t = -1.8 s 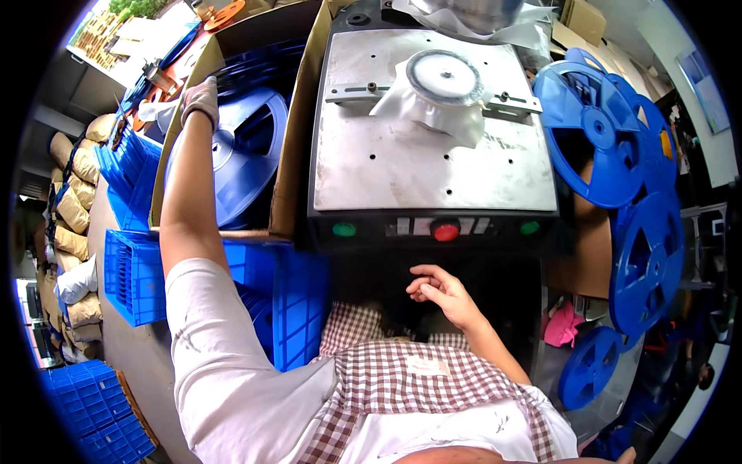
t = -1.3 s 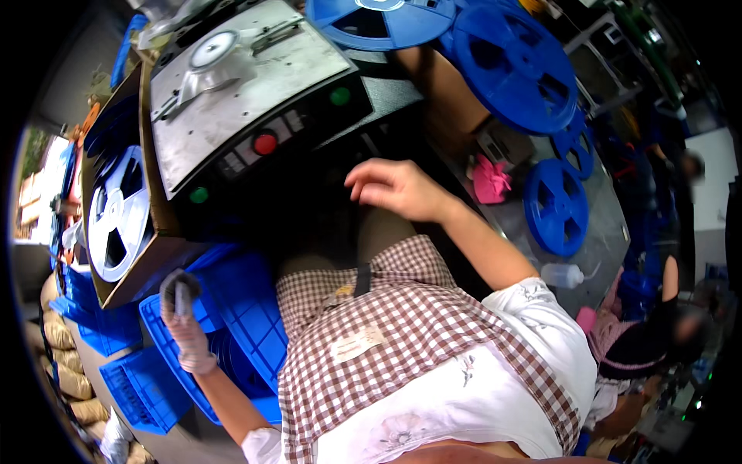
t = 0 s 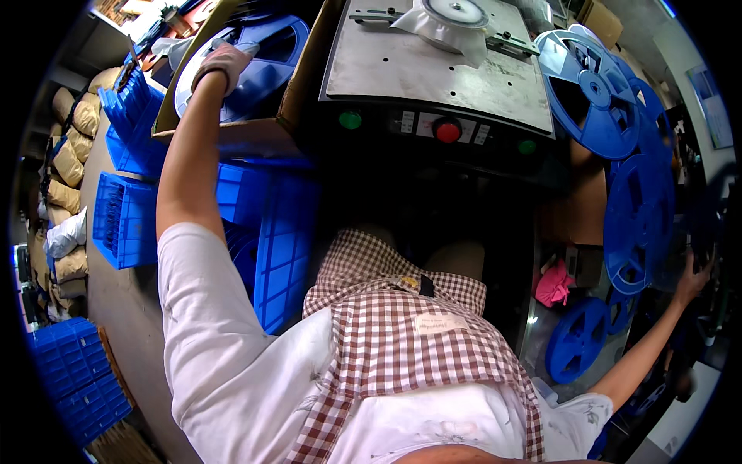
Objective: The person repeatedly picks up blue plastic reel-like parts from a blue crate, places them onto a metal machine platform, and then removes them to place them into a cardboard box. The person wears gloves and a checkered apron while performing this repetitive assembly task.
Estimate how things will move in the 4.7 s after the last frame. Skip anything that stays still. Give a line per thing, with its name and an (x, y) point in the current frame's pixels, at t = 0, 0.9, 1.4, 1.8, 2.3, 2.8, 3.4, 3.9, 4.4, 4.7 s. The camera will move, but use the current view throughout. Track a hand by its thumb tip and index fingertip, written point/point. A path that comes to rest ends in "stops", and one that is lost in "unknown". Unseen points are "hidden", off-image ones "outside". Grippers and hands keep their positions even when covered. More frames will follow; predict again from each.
blue plastic reel half: (240, 67) (148, 78) (296, 199) (292, 232) (518, 267) (487, 232) (304, 222) (322, 212) (384, 211) (414, 218)
blue plastic reel half: (703, 220) (611, 213) (463, 161) (414, 186) (534, 259) (507, 262) (389, 160) (410, 208) (455, 214) (500, 225)
left hand: (253, 49)/(224, 53) (163, 103)/(174, 87) (310, 235)/(334, 201) (352, 237)/(390, 192) (472, 304)/(507, 275) (409, 213)/(475, 185) (393, 240)/(390, 183) (415, 235)/(407, 174) (431, 226)/(419, 166) (439, 242)/(422, 175)
right hand: (695, 250)/(711, 245) (594, 221)/(598, 184) (494, 222)/(551, 174) (433, 238)/(467, 183) (516, 234)/(494, 172) (509, 228)/(479, 177) (419, 221)/(490, 151) (441, 254)/(466, 174) (452, 243)/(473, 168) (458, 243)/(474, 170)

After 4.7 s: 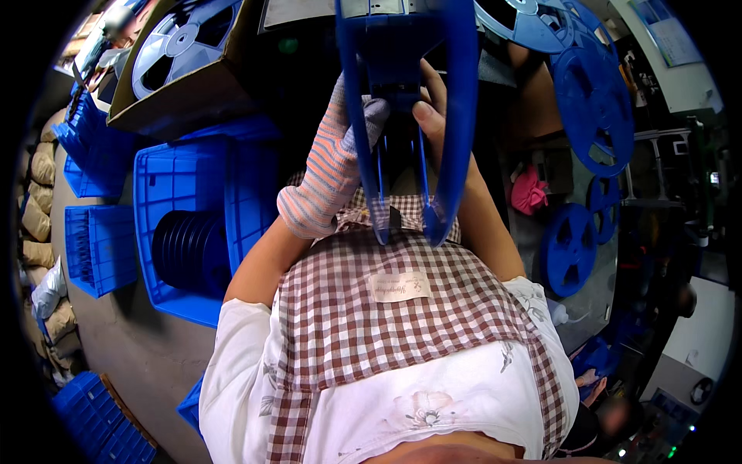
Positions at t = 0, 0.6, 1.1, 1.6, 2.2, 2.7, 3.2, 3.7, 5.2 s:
blue plastic reel half: (362, 104) (391, 99) (360, 100) (385, 67) outside outside outside outside outside
blue plastic reel half: (454, 104) (468, 89) (444, 96) (398, 32) outside outside outside outside outside
left hand: (392, 112)/(360, 60) (390, 110)/(361, 56) (385, 115)/(363, 68) (317, 47)/(340, 43) outside outside (296, 34)/(256, 5) unknown
right hand: (412, 106)/(413, 59) (411, 109)/(416, 59) (406, 108)/(412, 58) (428, 49)/outside outside outside outside outside (491, 51)/(512, 32)

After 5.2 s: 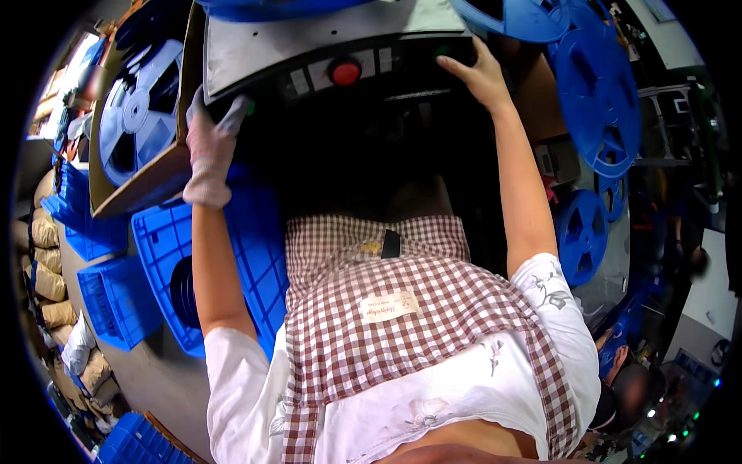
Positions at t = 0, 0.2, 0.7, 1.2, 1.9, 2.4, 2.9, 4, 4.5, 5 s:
blue plastic reel half: (290, 9) (290, 9) (290, 9) (290, 9) (290, 9) outside (155, 351) (211, 317) stops
blue plastic reel half: (290, 2) (290, 2) (290, 2) (290, 2) (290, 2) outside (139, 334) (222, 315) stops
blue plastic reel half: (598, 102) (598, 102) (598, 102) (598, 102) (598, 102) (598, 102) (598, 102) (601, 104) (605, 107) (662, 102)
left hand: (242, 96)/(204, 80) (243, 101)/(210, 86) (240, 110)/(210, 94) (275, 194)/(262, 176) (241, 168)/(229, 144) outside (89, 319)/(73, 297) (161, 234)/(156, 218) (103, 127)/(98, 118) (134, 109)/(116, 117)
right hand: (442, 58)/(463, 30) (439, 55)/(449, 31) (439, 60)/(456, 38) (424, 166)/(425, 148) (388, 197)/(383, 184) (408, 205)/(403, 193) (405, 201)/(399, 191) (620, 128)/(632, 118) (627, 136)/(625, 95) (656, 151)/(675, 132)

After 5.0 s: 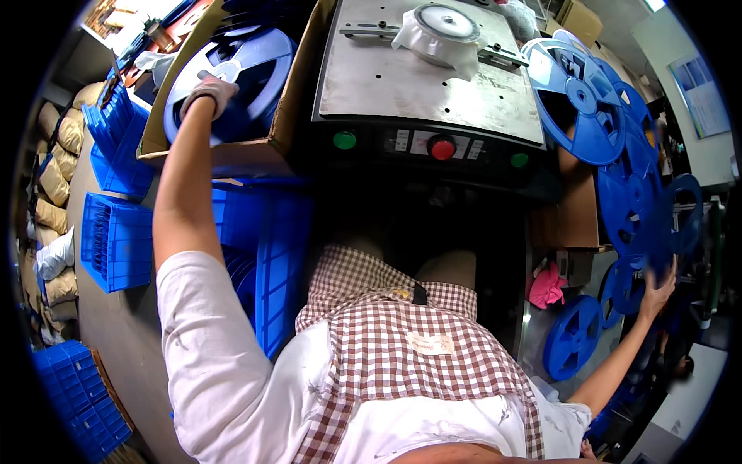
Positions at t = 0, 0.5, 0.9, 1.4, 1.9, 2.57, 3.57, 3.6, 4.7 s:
blue plastic reel half: (230, 84) (356, 218) (520, 285) (369, 223) (332, 237) (380, 241) (400, 242) (385, 239) (477, 53)
blue plastic reel half: (672, 226) (575, 247) (527, 316) (468, 240) (427, 252) (484, 258) (501, 255) (476, 257) (486, 28)
left hand: (231, 88)/(207, 85) (235, 195)/(233, 121) (462, 282)/(510, 275) (438, 281)/(431, 222) (417, 269)/(408, 215) (433, 264)/(423, 210) (455, 273)/(453, 234) (455, 277)/(454, 236) outside
right hand: (653, 268)/(674, 254) (586, 278)/(537, 245) (566, 313)/(533, 258) (487, 276)/(506, 196) (454, 290)/(476, 209) (464, 286)/(481, 210) (472, 288)/(497, 210) (473, 290)/(499, 211) (503, 26)/outside

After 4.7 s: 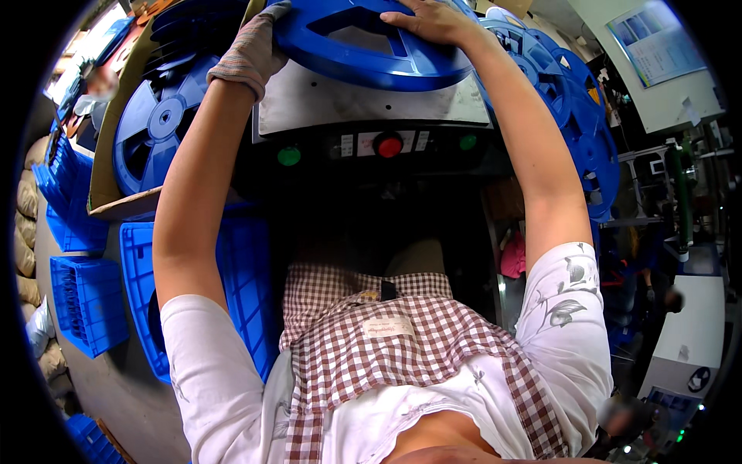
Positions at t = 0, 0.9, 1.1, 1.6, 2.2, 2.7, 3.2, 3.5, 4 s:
blue plastic reel half: (373, 46) (371, 42) (371, 42) (371, 42) (371, 42) (371, 29) (81, 352) (199, 364) (223, 352)
blue plastic reel half: (376, 23) (375, 23) (375, 23) (375, 23) (375, 23) (376, 10) (56, 344) (211, 366) (233, 353)
blue plastic reel half: (531, 67) (531, 67) (531, 67) (542, 94) (546, 76) (637, 231) (615, 283) (616, 250) (620, 256)
left hand: (283, 3)/(288, 5) (282, 150)/(257, 123) (281, 149)/(256, 121) (264, 201)/(247, 174) (312, 176)/(322, 141) (323, 34)/(340, 20) (62, 327)/(45, 291) (153, 383)/(138, 363) (192, 322)/(192, 316)
right hand: (384, 16)/outside (464, 139)/(478, 120) (464, 137)/(479, 120) (512, 101)/(524, 91) (538, 81)/(562, 71) (614, 222)/(605, 206) (616, 266)/(607, 234) (625, 226)/(602, 191) (625, 233)/(602, 194)

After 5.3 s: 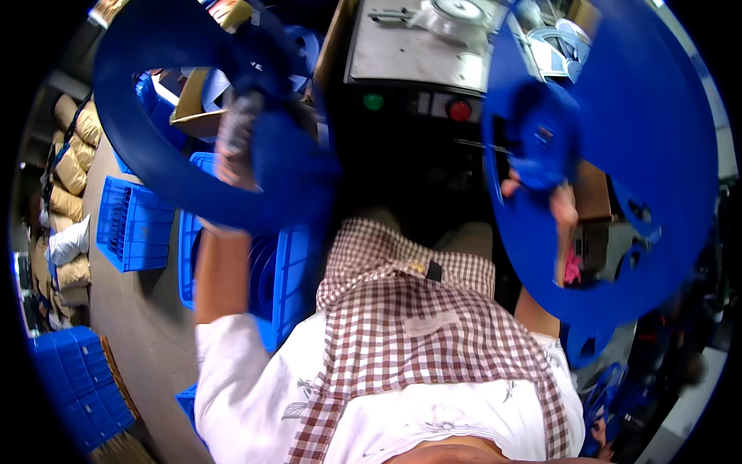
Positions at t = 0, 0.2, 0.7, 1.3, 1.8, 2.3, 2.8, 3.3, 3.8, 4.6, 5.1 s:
blue plastic reel half: (220, 99) (324, 144) (351, 155) (416, 169) (438, 171) (407, 163) (444, 104) (440, 25) stops
blue plastic reel half: (586, 151) (444, 158) (448, 169) (519, 168) (534, 167) (508, 163) (456, 77) (441, 5) stops
left hand: (247, 97)/(241, 50) (380, 172)/(377, 110) (439, 178)/(429, 128) (450, 178)/(435, 131) (456, 185)/(420, 110) (454, 179)/(433, 126) (380, 72)/(396, 63) outside (343, 53)/(331, 37) (339, 107)/(323, 82) (332, 124)/(328, 96)
right hand: (549, 184)/(533, 148) (457, 175)/(455, 121) (465, 175)/(464, 120) (466, 170)/(466, 121) (470, 172)/(469, 121) (458, 173)/(468, 117) (492, 96)/(488, 45) (448, 2)/outside (509, 30)/(523, 10) (585, 133)/(595, 122) (644, 179)/(646, 150)

